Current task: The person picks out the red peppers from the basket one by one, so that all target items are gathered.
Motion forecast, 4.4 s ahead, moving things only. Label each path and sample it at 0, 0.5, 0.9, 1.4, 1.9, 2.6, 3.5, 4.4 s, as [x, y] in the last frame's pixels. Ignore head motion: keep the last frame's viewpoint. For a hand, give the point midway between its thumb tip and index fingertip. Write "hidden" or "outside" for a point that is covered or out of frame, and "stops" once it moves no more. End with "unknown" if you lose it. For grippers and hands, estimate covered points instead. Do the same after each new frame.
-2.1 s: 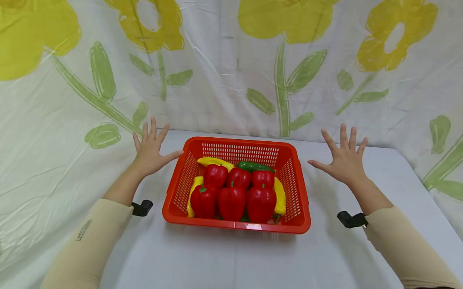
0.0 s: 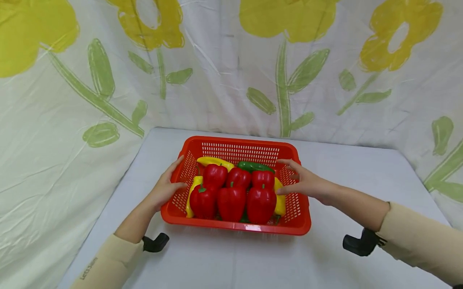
red bell pepper: [261, 205] [261, 205] [261, 205] [258, 204] [257, 204] [258, 204] [265, 194] [286, 186]
right hand: [275, 176] [263, 189] [256, 198] [247, 197] [244, 198] [245, 198] [251, 185] [272, 179]

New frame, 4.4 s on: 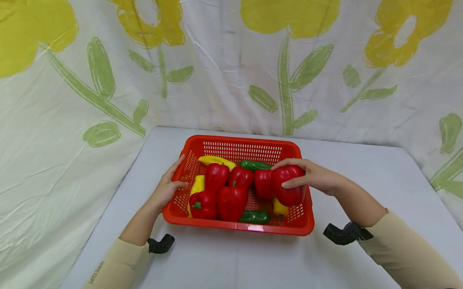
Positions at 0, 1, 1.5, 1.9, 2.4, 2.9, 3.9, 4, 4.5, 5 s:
red bell pepper: [289, 185] [315, 168] [320, 161] [325, 157] [320, 158] [311, 162] stops
right hand: [275, 179] [306, 158] [312, 150] [317, 146] [310, 148] [301, 155] [301, 150] [302, 149] [306, 144] [304, 140]

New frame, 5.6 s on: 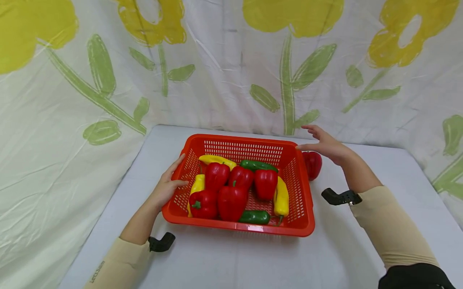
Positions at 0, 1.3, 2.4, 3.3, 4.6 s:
red bell pepper: [265, 184] [265, 184] [267, 185] [268, 182] [271, 173]
right hand: [297, 137] [263, 164] [250, 179] [252, 181] [255, 170]

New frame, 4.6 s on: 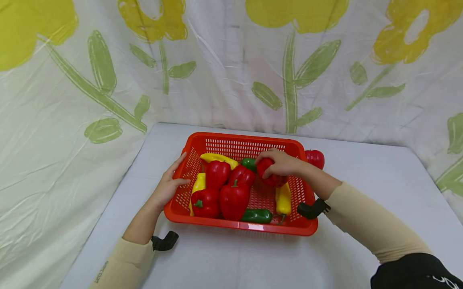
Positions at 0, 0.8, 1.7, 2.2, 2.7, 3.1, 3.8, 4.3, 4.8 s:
red bell pepper: [273, 172] [286, 169] [314, 160] [331, 160] [338, 158] [346, 155] [346, 154] [343, 159] [342, 162]
right hand: [257, 169] [271, 164] [303, 151] [322, 152] [331, 149] [339, 145] [339, 144] [336, 148] [335, 152]

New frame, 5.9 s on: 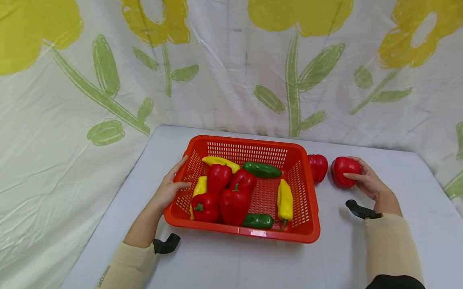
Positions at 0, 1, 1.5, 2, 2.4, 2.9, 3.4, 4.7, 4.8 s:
right hand: [342, 165] [345, 162] [349, 161] [369, 151] [370, 143] [353, 137] [334, 138] [280, 164] [276, 166]

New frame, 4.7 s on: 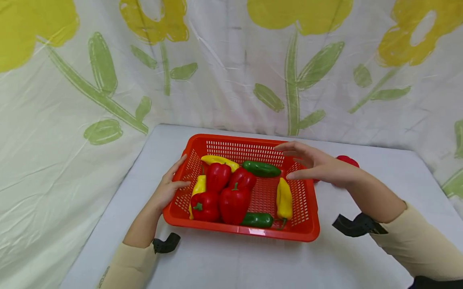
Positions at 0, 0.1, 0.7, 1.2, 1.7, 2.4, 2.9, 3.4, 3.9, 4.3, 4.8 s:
right hand: [280, 163] [276, 165] [251, 186] [240, 195] [232, 204] [224, 208] [223, 212] [222, 212] [222, 214] [224, 214] [224, 204]

